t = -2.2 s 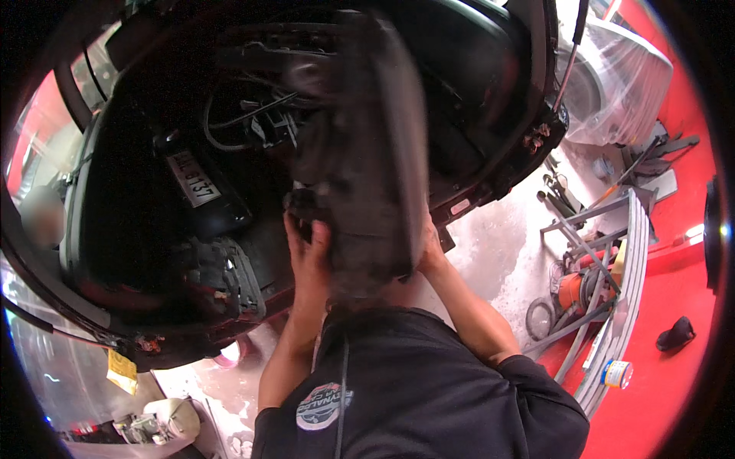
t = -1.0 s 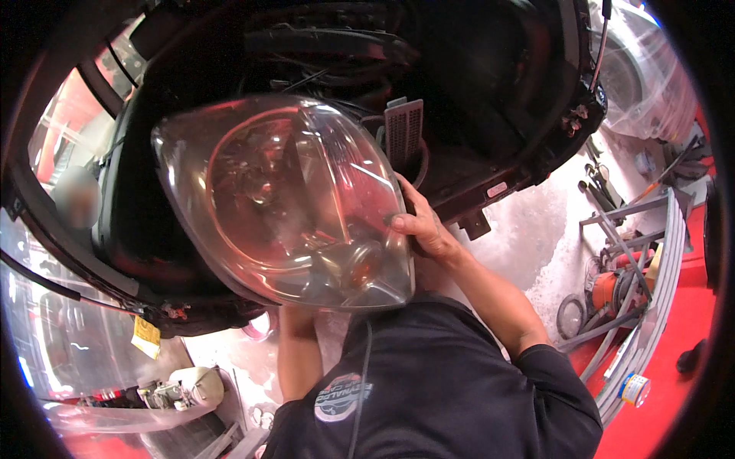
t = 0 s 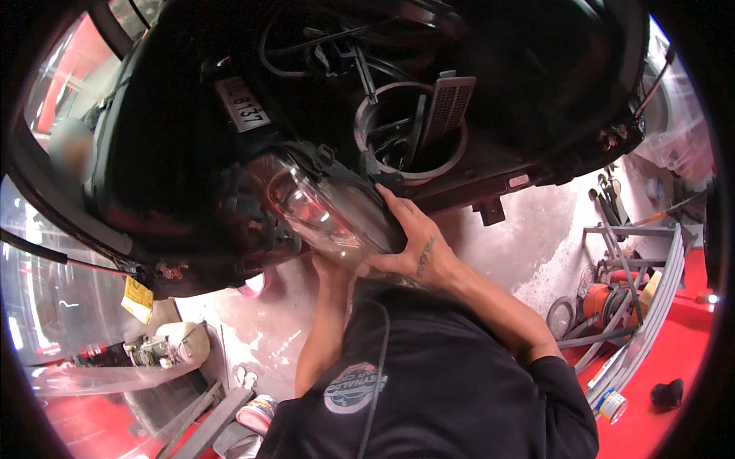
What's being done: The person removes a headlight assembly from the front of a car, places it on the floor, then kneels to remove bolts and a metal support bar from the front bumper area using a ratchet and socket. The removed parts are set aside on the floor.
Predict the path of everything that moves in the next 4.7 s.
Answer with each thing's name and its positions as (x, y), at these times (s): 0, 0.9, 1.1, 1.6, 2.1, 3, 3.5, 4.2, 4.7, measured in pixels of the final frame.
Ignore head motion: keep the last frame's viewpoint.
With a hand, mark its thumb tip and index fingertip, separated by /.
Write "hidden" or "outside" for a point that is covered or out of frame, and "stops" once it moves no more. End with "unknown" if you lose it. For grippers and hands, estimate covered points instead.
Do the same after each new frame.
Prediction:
headlight assembly with amber indicator: (331, 209) (338, 217) (338, 219) (337, 226) (331, 226) (339, 228) (343, 229) (343, 220) (358, 219)
left hand: (323, 229)/(329, 211) (329, 236)/(338, 212) (321, 240)/(337, 217) (316, 247)/(342, 229) (319, 247)/(336, 227) unknown
right hand: (375, 261)/(384, 185) (348, 250)/(353, 195) (349, 247)/(351, 199) (395, 217)/(382, 197) (389, 236)/(378, 229) (427, 156)/(426, 155) (421, 174)/(420, 175) (370, 269)/(383, 205) (378, 248)/(384, 188)

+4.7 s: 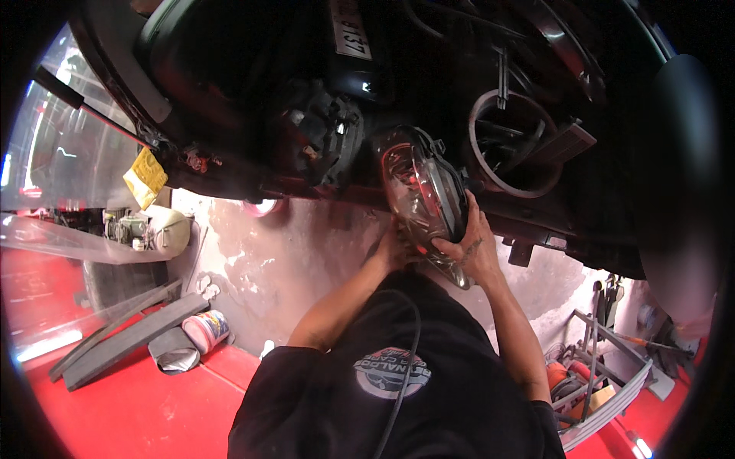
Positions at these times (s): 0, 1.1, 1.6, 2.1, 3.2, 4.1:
headlight assembly with amber indicator: (423, 201) (406, 191) (404, 194) (404, 193) (398, 203) (448, 322)
headlight assembly with dark gray housing: (316, 135) (321, 130) (319, 132) (311, 150) (302, 177) (319, 185)
left hand: (395, 225)/(422, 227) (319, 168)/(328, 165) (317, 167)/(327, 164) (305, 189)/(313, 182) (294, 216)/(307, 213) (301, 215)/(310, 210)
right hand: (441, 243)/(474, 191) (424, 258)/(451, 211) (419, 261)/(446, 217) (418, 262)/(447, 214) (409, 270)/(434, 221) (438, 361)/(471, 337)

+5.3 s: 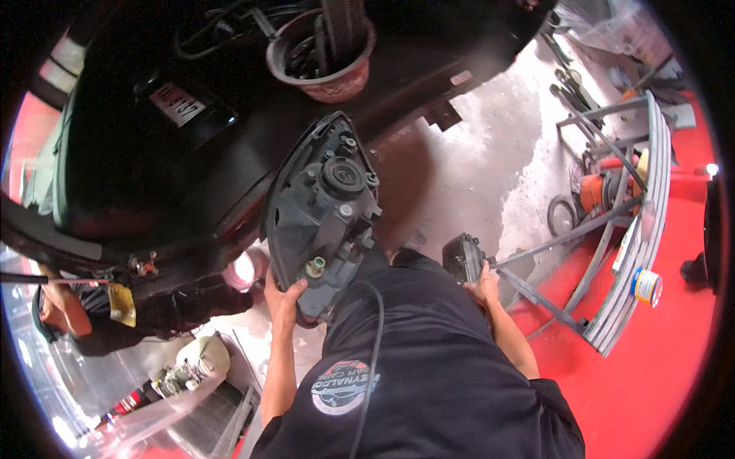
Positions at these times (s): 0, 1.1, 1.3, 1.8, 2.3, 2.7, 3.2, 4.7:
headlight assembly with amber indicator: (464, 259) (467, 277) (465, 272) (466, 275) (468, 281) (474, 283) (502, 256) hidden
headlight assembly with dark gray housing: (322, 216) (383, 216) (381, 219) (379, 218) (400, 212) (445, 189) (513, 127) outside
left hand: (302, 282)/(282, 259) (335, 265)/(327, 237) (336, 263)/(327, 236) (336, 262)/(327, 234) (356, 241)/(349, 219) (403, 203)/(393, 182) (486, 116)/(476, 106) outside
right hand: (463, 287)/(489, 259) (461, 302)/(488, 282) (461, 298)/(488, 279) (458, 298)/(486, 279) (456, 299)/(483, 287) (460, 297)/(486, 288) (491, 275)/(511, 267) (598, 129)/(603, 128)

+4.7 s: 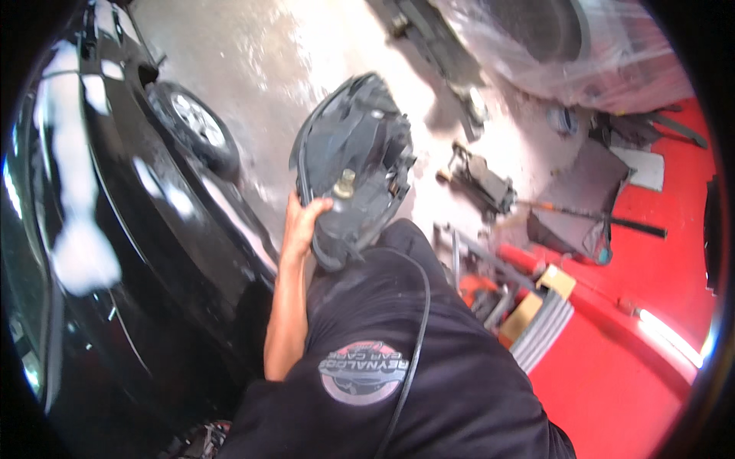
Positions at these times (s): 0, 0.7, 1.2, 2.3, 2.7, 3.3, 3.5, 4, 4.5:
headlight assembly with amber indicator: hidden (436, 81) outside outside outside outside outside outside outside
headlight assembly with dark gray housing: (353, 166) (257, 53) (241, 19) outside outside hidden outside outside outside
left hand: (327, 204)/(316, 191) (236, 83)/(235, 91) (228, 34)/(240, 42) outside outside unknown
right hand: (447, 309)/(464, 294) (441, 91)/(456, 73) outside unknown

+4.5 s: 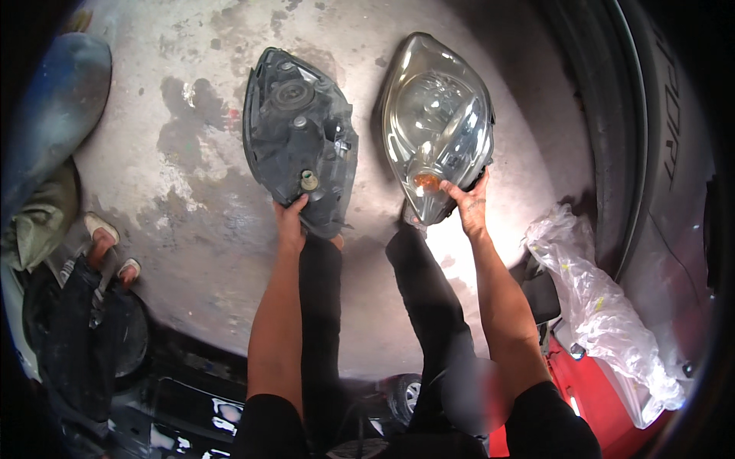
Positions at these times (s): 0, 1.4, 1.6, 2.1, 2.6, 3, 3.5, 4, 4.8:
headlight assembly with dark gray housing: (300, 140) (280, 163) (280, 163) (280, 163) (287, 155) (309, 119) (326, 103) (314, 121) hidden
left hand: (307, 196)/(291, 184) (263, 363)/(259, 346) (237, 350)/(235, 334) (215, 189)/(214, 189) (204, 126)/(203, 132) (246, 42)/(239, 44) (292, 118)/(268, 100) (253, 373)/(259, 366) (23, 153)/(39, 140)
right hand: (446, 183)/(478, 162) (498, 360)/(506, 324) (463, 355)/(473, 319) (385, 213)/(409, 188) (377, 180)/(384, 180) (386, 166)/(377, 181) (387, 207)/(384, 208) (482, 333)/(479, 327) unknown

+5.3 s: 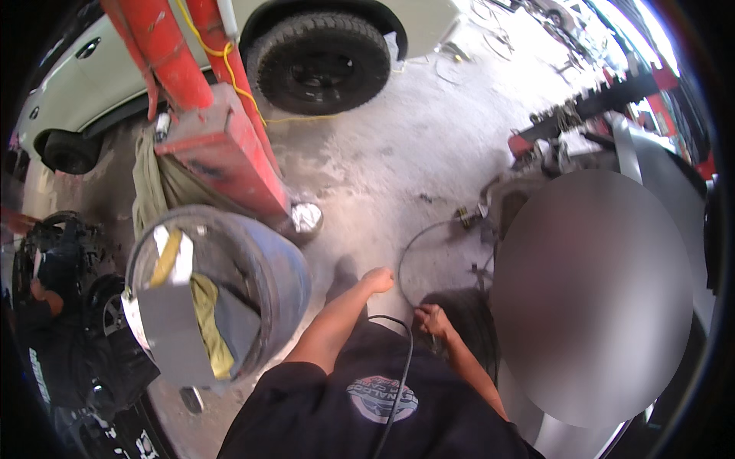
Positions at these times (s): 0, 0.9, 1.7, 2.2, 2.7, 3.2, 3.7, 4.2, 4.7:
left hand: (392, 282)/(395, 278) (325, 140)/(324, 144) (249, 90)/(249, 95) (207, 117)/(207, 123) (147, 152)/(150, 157) (136, 170)/(139, 172) (88, 182)/(91, 185) (50, 236)/(52, 240) (47, 237)/(48, 238)
right hand: (423, 313)/(423, 310) (414, 103)/(412, 104) (280, 46)/(278, 50) (223, 67)/(224, 73) (171, 88)/(175, 90) (129, 109)/(131, 109) (107, 123)/(110, 125) (77, 141)/(81, 141) (76, 143)/(78, 144)

